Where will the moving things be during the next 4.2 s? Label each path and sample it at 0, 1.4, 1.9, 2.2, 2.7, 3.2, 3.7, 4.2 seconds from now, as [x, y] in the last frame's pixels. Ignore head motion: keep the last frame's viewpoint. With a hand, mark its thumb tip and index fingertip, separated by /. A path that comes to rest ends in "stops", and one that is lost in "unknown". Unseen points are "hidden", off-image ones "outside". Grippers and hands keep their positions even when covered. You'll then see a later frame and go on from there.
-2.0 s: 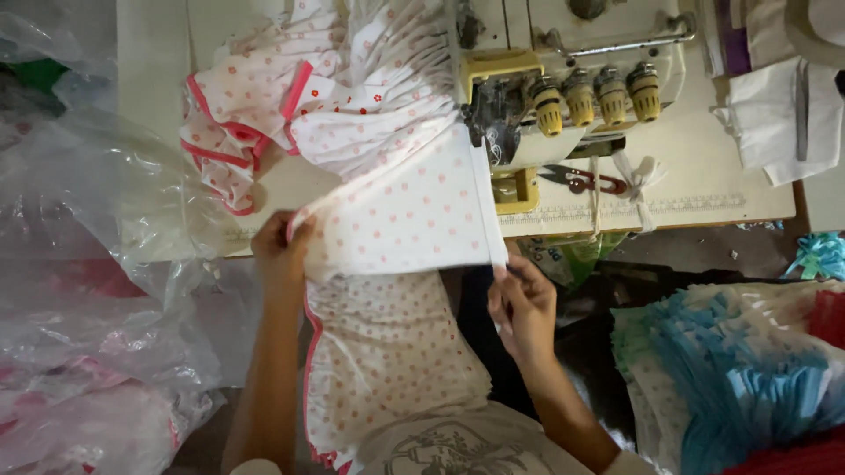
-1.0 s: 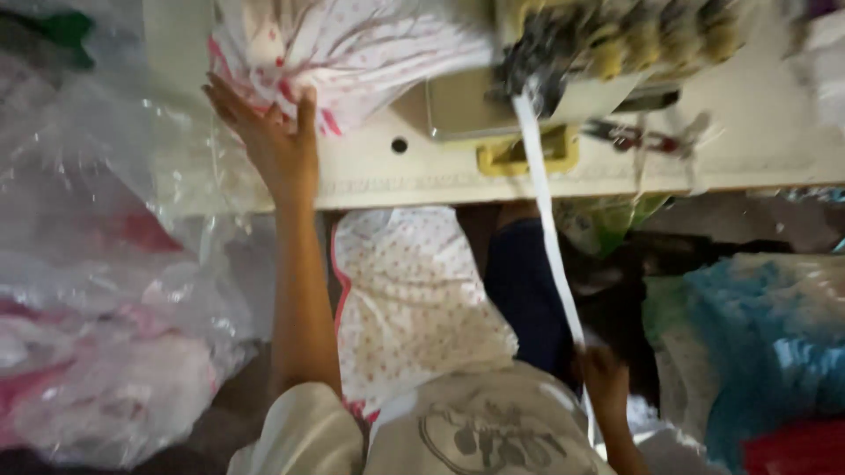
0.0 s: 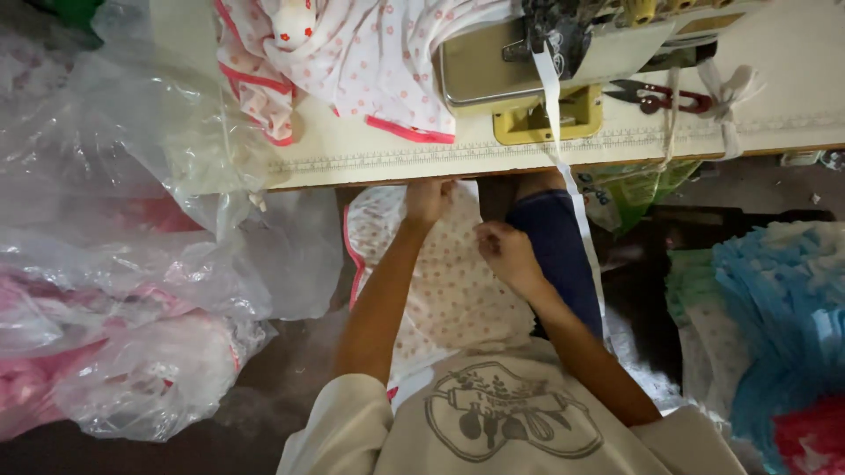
white elastic band: [560, 152] [560, 152] [537, 127] [531, 160] [527, 165] [534, 134] [533, 76] [525, 120]
pink-dotted white fabric piece: [442, 284] [457, 204] [481, 178] [485, 143] [463, 188] [460, 125] [452, 22] [434, 76]
left hand: [452, 185]/[448, 189] [503, 39]/[494, 38] [515, 79]/[524, 48] [450, 105]/[454, 97] [383, 221]/[372, 236] [326, 156]/[319, 163] [255, 8]/[255, 17] [416, 194]/[391, 167]
right hand: [481, 241]/[475, 230] [532, 176]/[550, 169] [540, 200]/[524, 201] [537, 265]/[523, 268] [528, 285]/[529, 299] [542, 229]/[536, 213] [533, 113]/[534, 95] [527, 187]/[546, 158]

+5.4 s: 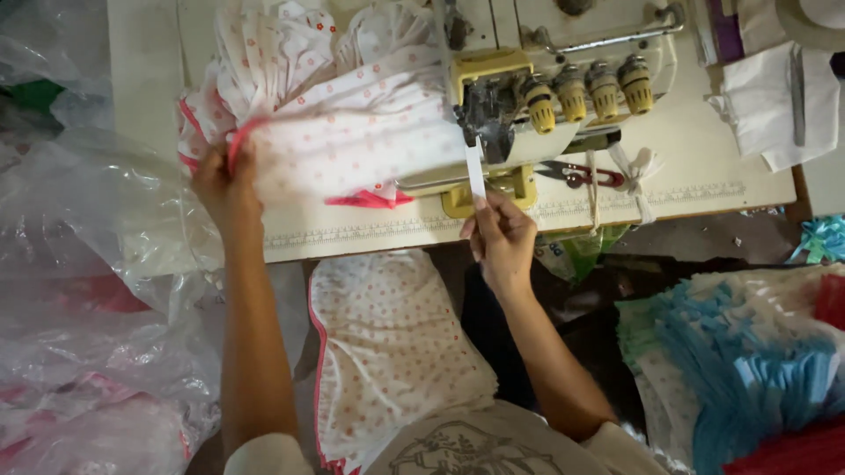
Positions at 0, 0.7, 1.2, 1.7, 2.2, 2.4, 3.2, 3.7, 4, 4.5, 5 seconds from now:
white elastic band: [477, 174] [492, 233] [499, 240] [499, 240] [491, 225] [500, 165] [472, 215] [484, 235] [481, 211] [482, 209] [487, 194]
pink-dotted white fabric piece: [350, 142] [331, 173] [331, 173] [331, 173] [331, 173] [331, 173] [331, 173] [331, 173] [331, 173] hidden hidden
pink-dotted white fabric piece: [393, 343] [393, 343] [403, 353] [332, 318] [417, 304] [421, 306] [418, 267] [402, 257] [392, 219] [387, 197] [395, 210]
left hand: [247, 142]/[242, 158] [362, 256]/[357, 249] [415, 252]/[417, 245] [236, 205]/[233, 199] [442, 188]/[453, 172] [454, 196]/[460, 177] [382, 284]/[369, 285] [304, 281]/[296, 289] [275, 221]/[266, 228] [232, 220]/[227, 198] [383, 293]/[364, 304]
right hand: [479, 200]/[473, 194] [549, 342]/[551, 354] [576, 338]/[578, 330] [427, 396]/[413, 383] [475, 222]/[479, 196] [528, 192]/[511, 221] [474, 295]/[469, 294] [498, 328]/[494, 314] [491, 269]/[490, 253] [496, 265]/[492, 250] [485, 234]/[498, 238]

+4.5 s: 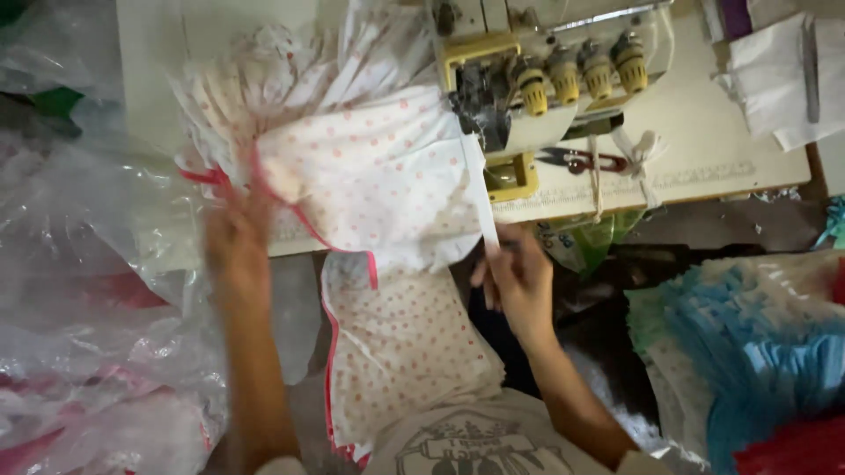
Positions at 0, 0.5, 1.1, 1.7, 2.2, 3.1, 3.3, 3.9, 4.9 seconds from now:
white elastic band: [481, 191] [488, 179] [479, 221] [494, 229] [484, 186] [525, 250] [511, 223] [501, 210] [497, 156]
pink-dotted white fabric piece: [383, 178] [398, 199] [380, 181] [407, 242] [383, 196] [327, 131] [342, 160] stops
pink-dotted white fabric piece: [407, 350] [407, 350] [407, 350] [407, 350] [407, 350] [407, 350] [407, 350] [406, 336] [407, 313]
left hand: [236, 207]/[231, 185] [388, 281]/[370, 293] [366, 256]/[360, 260] [343, 305]/[336, 317] [283, 214]/[278, 224] [253, 146]/[192, 126] [362, 239]/[349, 217] [420, 267]/[421, 261] [447, 187]/[457, 169]
right hand: [494, 244]/[490, 230] [486, 217]/[499, 222] [495, 301]/[493, 292] [503, 318]/[493, 316] [486, 232]/[478, 229] [560, 377]/[555, 384] [557, 332]/[549, 337] [541, 337]/[546, 324] [500, 185]/[501, 181]

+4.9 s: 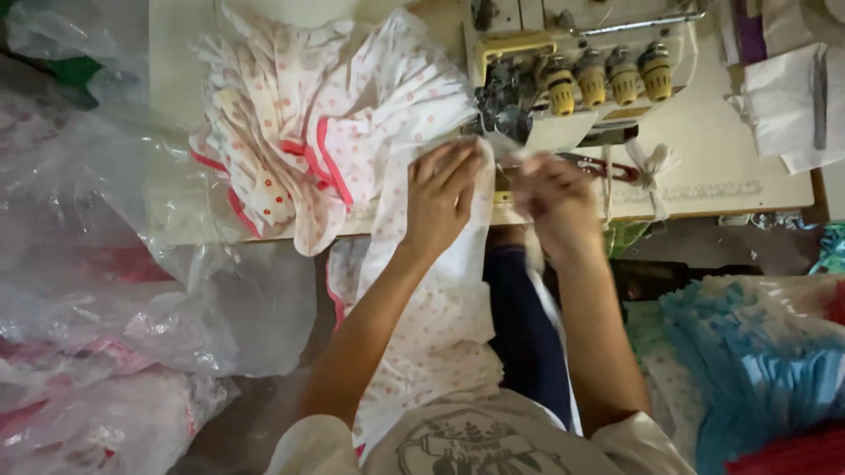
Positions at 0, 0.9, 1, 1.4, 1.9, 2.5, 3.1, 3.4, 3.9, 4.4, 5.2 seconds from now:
white elastic band: [515, 153] [484, 205] [490, 218] [500, 221] [495, 164] [493, 215] [504, 220] [502, 198] [493, 154] [527, 238] [505, 210]
pink-dotted white fabric piece: [442, 284] [431, 244] [435, 246] [431, 230] [414, 175] [404, 172] [426, 226] [418, 204] [374, 128] [368, 112] [362, 95]
pink-dotted white fabric piece: hidden hidden hidden [440, 312] [440, 312] [440, 312] [440, 312] [440, 312] [440, 312] [440, 312] [402, 302]
left hand: [470, 176]/[482, 158] [399, 280]/[384, 243] [385, 293]/[370, 276] [334, 287]/[328, 292] [293, 177]/[283, 177] [369, 264]/[347, 239] [340, 290]/[337, 297] [310, 239]/[307, 240] [269, 122]/[267, 138] [363, 164]/[338, 137] [414, 256]/[417, 249]
right hand: [523, 177]/[524, 173] [480, 294]/[476, 286] [492, 322]/[486, 315] [508, 306]/[501, 293] [499, 196]/[499, 185] [497, 295]/[505, 262] [511, 311]/[508, 309] [509, 270]/[508, 257] [497, 179]/[499, 174] [568, 366]/[565, 374] [436, 335]/[446, 283]

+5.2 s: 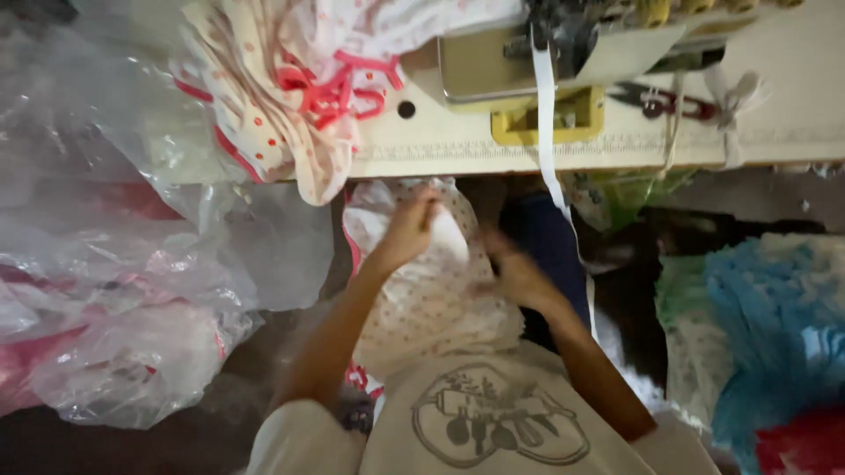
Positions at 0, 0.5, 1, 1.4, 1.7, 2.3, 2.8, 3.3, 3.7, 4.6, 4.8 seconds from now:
white elastic band: [547, 152] [547, 152] [554, 142] [528, 190] [517, 156] [542, 160] [542, 90] [530, 157] [538, 167] [541, 100] [545, 155]
pink-dotted white fabric piece: [433, 277] [459, 214] [524, 240] [500, 198] [475, 198] [482, 154] [448, 81] [442, 97] [459, 167] [393, 30] [400, 5]
left hand: [438, 206]/[441, 198] [494, 57]/[492, 53] [523, 98]/[532, 73] [409, 173]/[398, 178] [426, 211]/[415, 213] [333, 186]/[328, 193] [275, 47]/[274, 42] [395, 206]/[371, 190] [352, 234]/[349, 250] [245, 40]/[253, 49] [412, 83]/[401, 58]
right hand: [460, 291]/[471, 236] [516, 263]/[519, 243] [565, 211]/[541, 239] [531, 313]/[522, 302] [510, 246]/[500, 235] [544, 254]/[541, 240] [541, 124]/[545, 109] [528, 238]/[543, 205] [533, 263]/[524, 260] [547, 145]/[536, 142] [548, 248]/[538, 245]

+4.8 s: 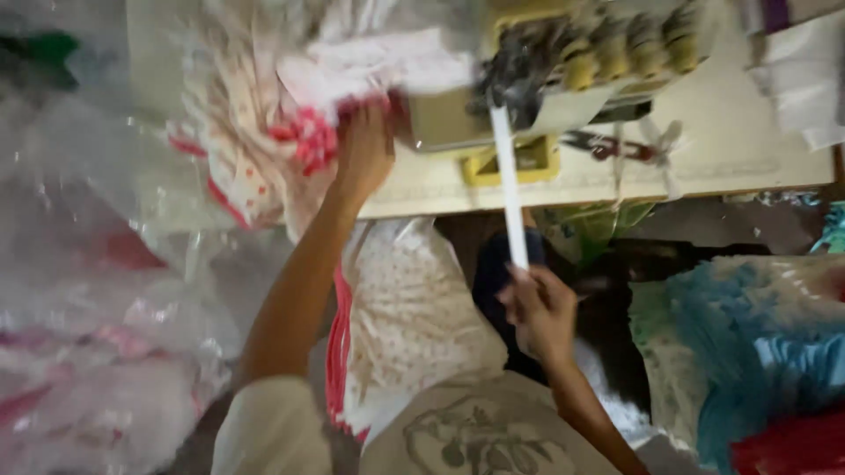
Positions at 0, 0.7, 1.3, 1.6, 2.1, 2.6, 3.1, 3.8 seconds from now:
white elastic band: [510, 191] [519, 210] [519, 210] [513, 183] [500, 192] [490, 197] [506, 207] [503, 143]
pink-dotted white fabric piece: [376, 69] [344, 63] [344, 63] [344, 63] [344, 63] [344, 63] [344, 63] hidden
pink-dotted white fabric piece: [416, 310] [426, 309] [411, 237] [436, 260] [465, 258] [436, 228] [451, 214] hidden
left hand: [389, 131]/[379, 109] [426, 234]/[427, 230] [410, 85]/[410, 77] [452, 116]/[453, 87] [487, 149]/[495, 126] [381, 258]/[359, 247] [334, 281]/[333, 285] [260, 108]/[250, 113]
right hand: [519, 274]/[510, 273] [530, 305]/[526, 297] [450, 337]/[455, 347] [520, 207]/[538, 186] [501, 273]/[486, 269] [488, 290]/[502, 257] [514, 304]/[501, 298] [505, 175]/[505, 161]

